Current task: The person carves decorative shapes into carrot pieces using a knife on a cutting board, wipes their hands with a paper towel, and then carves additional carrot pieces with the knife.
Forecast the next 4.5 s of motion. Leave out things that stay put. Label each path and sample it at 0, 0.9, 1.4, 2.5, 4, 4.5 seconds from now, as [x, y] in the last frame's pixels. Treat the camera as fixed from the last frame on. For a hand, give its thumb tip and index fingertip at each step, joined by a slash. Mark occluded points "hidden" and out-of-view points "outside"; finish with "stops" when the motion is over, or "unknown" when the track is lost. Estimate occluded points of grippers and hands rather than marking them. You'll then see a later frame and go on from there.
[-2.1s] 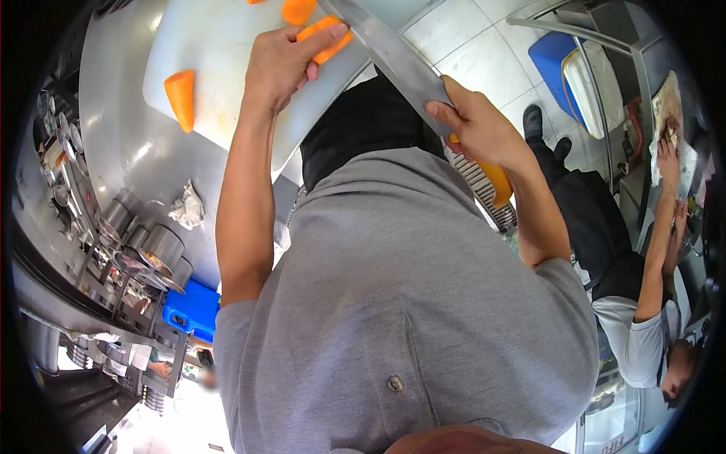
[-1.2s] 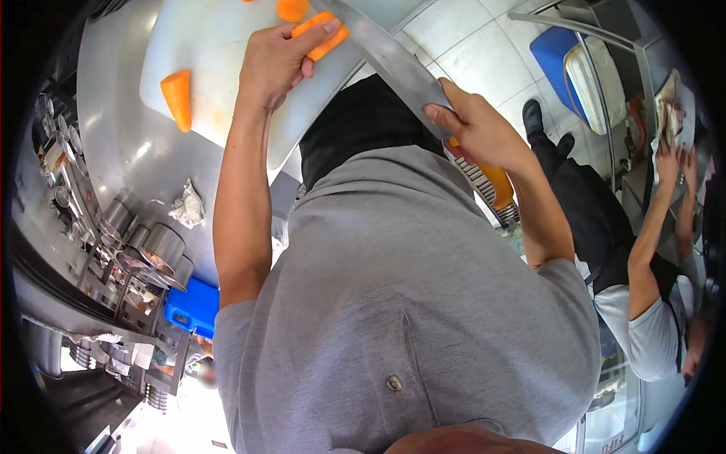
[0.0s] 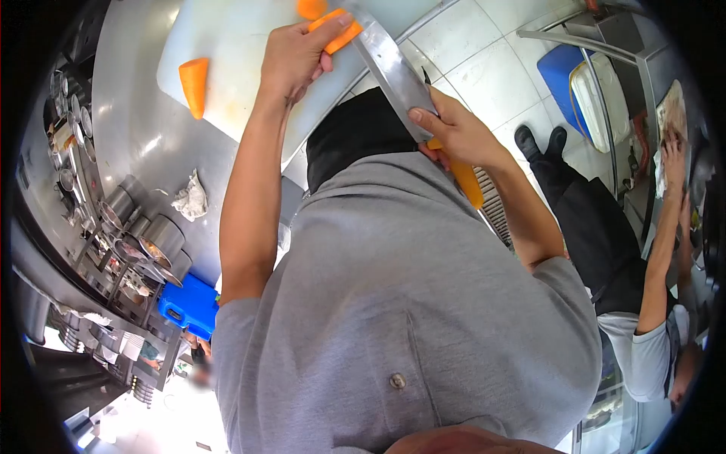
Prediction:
chef's knife with yellow handle: [411, 98] [428, 87] [446, 87] [435, 67] [393, 123] [397, 126]
half-round carrot chunk: [336, 31] [337, 28] [337, 27] [283, 34] [300, 72] [300, 69]
left hand: [350, 18]/[333, 47] [352, 16]/[329, 47] [351, 18]/[334, 44] [266, 21]/[293, 52] [299, 64]/[295, 78] [300, 64]/[296, 78]
right hand: [412, 113]/[406, 110] [433, 96]/[426, 88] [450, 105]/[448, 104] [444, 94]/[445, 97] [421, 157]/[430, 145] [428, 162]/[435, 148]

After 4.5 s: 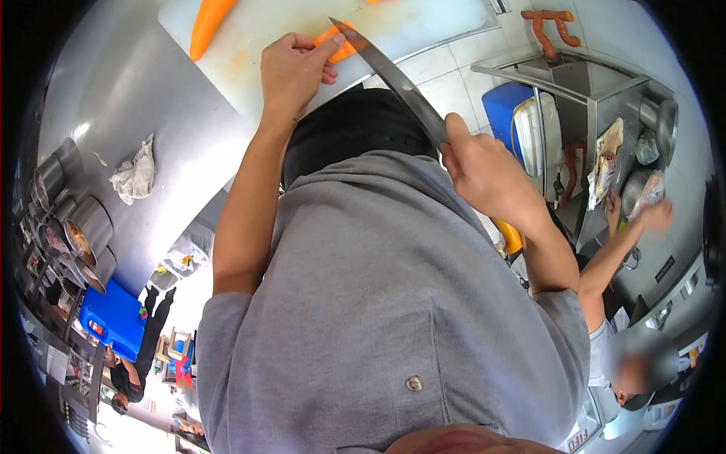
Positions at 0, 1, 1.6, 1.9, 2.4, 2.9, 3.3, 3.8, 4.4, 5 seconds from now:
chef's knife with yellow handle: [427, 116] [411, 123] [403, 121] [436, 109] [415, 117] [417, 117] [410, 112] [412, 111] [409, 112] [400, 95]
right hand: [450, 151]/[457, 140] [421, 155]/[435, 146] [420, 156]/[429, 149] [442, 140]/[453, 145] [423, 139]/[417, 127] [427, 140]/[418, 135] [421, 134]/[414, 124] [424, 135]/[417, 133] [420, 134]/[417, 135] [407, 114]/[404, 108]

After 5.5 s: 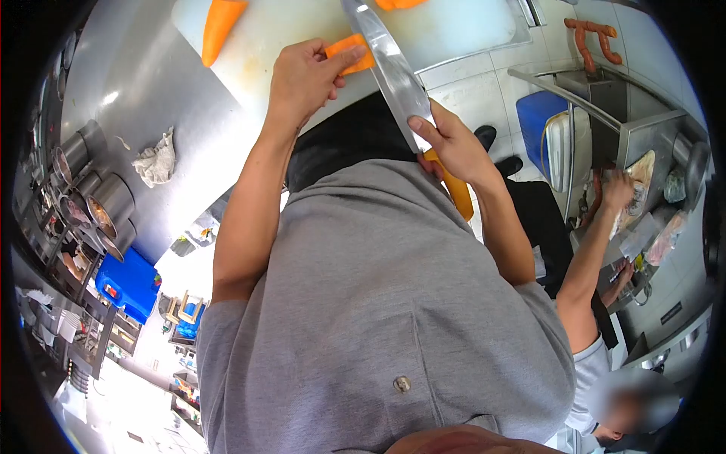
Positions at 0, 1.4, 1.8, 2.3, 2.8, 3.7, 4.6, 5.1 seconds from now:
chef's knife with yellow handle: [408, 99] [398, 101] [396, 95] [407, 99] [386, 49] [431, 89] [440, 89] [428, 89]
half-round carrot chunk: [349, 54] [350, 54] [349, 53] [348, 54] [286, 45] [272, 2] [291, 40] [292, 32]
narrow carrot wedge: hidden hidden hidden [366, 48] outside [298, 6] stops
left hand: [364, 52]/[344, 68] [365, 49]/[346, 69] [359, 44]/[345, 68] [357, 43]/[341, 69] [261, 35]/[285, 43] outside/[272, 11] [283, 64]/[302, 20] [285, 55]/[301, 22]
right hand: [410, 115]/[406, 108] [401, 117]/[412, 122] [395, 119]/[407, 124] [413, 117]/[420, 120] [394, 73]/[400, 64] [442, 122]/[450, 120] [458, 124]/[465, 120] [473, 124]/[478, 116]

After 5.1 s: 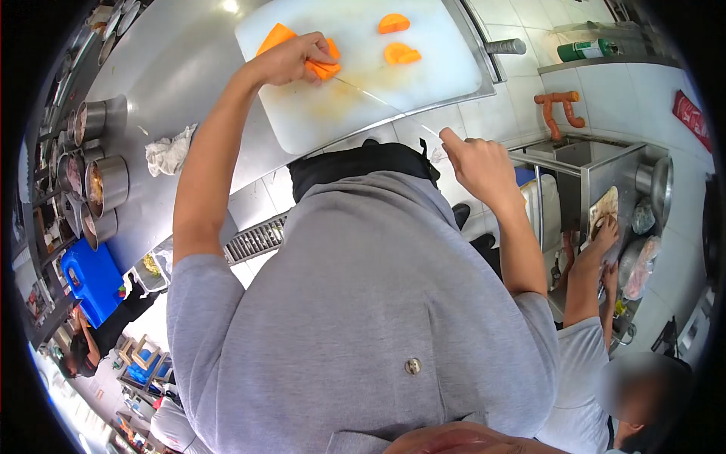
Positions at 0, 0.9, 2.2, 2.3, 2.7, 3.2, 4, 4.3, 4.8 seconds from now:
chef's knife with yellow handle: [415, 120] [416, 112] [425, 119] [426, 118] [418, 117] [418, 119] [439, 142] [436, 130] [464, 184]
left hand: [313, 84]/[330, 63] [317, 83]/[334, 64] [321, 85]/[340, 66] [322, 84]/[340, 64] [322, 84]/[340, 64] [321, 84]/[341, 64] [322, 85]/[340, 66] [322, 80]/[331, 55] [325, 73]/[320, 54]
right hand: [448, 148]/[452, 141] [459, 139]/[450, 128] [460, 144]/[463, 133] [474, 150]/[465, 137] [468, 154]/[460, 139] [453, 148]/[451, 138] [475, 178]/[474, 167] [445, 154]/[450, 158] [470, 199]/[466, 198]

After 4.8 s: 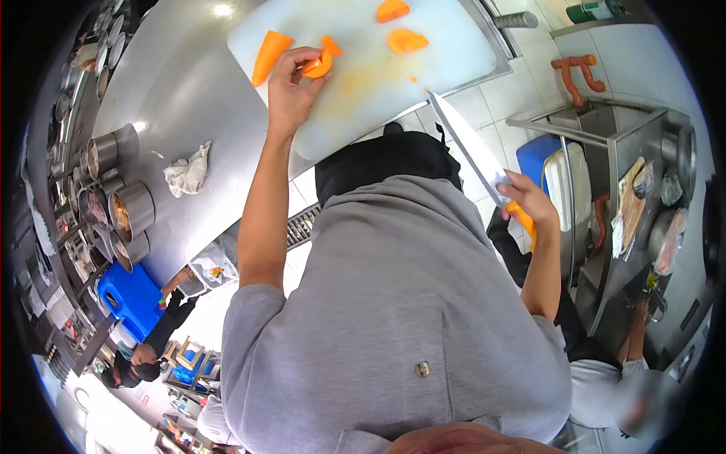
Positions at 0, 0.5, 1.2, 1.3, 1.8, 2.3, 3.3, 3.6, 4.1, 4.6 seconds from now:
chef's knife with yellow handle: [489, 169] [473, 147] [452, 133] [452, 132] [450, 132] [450, 134] [446, 145] [434, 147] [429, 153] [430, 141]
half-round carrot chunk: [316, 66] [297, 64] [266, 54] [260, 51] [260, 51] [264, 52] [351, 101] [353, 98] [348, 101] [341, 80]
left hand: [330, 74]/[320, 55] [314, 70]/[295, 55] [285, 62]/[255, 49] [281, 57]/[248, 47] [277, 56]/[247, 45] [283, 57]/[253, 45] [348, 121]/[342, 105] [353, 102]/[325, 99] [346, 98]/[321, 101] [353, 96]/[339, 72]
right hand: [497, 185]/[492, 183] [481, 168]/[480, 168] [465, 157]/[465, 161] [464, 157]/[464, 161] [462, 156]/[461, 160] [461, 157]/[463, 162] [455, 163]/[462, 171] [447, 167]/[453, 172] [443, 169]/[449, 168] [444, 159]/[452, 162]

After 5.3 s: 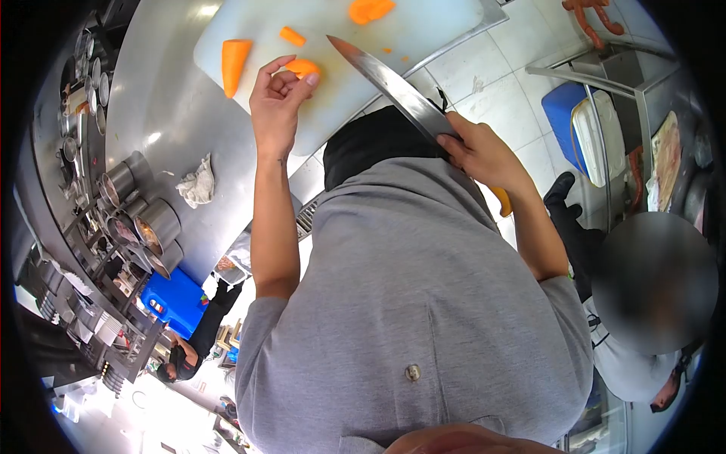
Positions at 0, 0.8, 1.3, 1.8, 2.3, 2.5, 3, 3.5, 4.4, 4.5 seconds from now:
chef's knife with yellow handle: [423, 113] [431, 121] [496, 109] [494, 119] [499, 112] [494, 100] [468, 89] [465, 94] [492, 106] [490, 107]
half-round carrot chunk: [302, 70] [331, 77] [423, 22] [459, 24] outside outside outside [225, 7] [431, 25] [432, 25]
left hand: [315, 77]/[299, 59] [330, 80]/[318, 64] [423, 39]/[423, 10] [453, 39]/[467, 18] [441, 9]/outside outside outside outside [429, 43]/[434, 20] [425, 44]/[432, 19]
right hand: [439, 137]/[450, 136] [446, 140]/[458, 146] [494, 123]/[482, 124] [495, 134]/[481, 132] [501, 127]/[489, 117] [493, 118]/[481, 110] [470, 110]/[460, 108] [466, 114]/[458, 108] [493, 124]/[487, 123] [490, 126]/[484, 125]

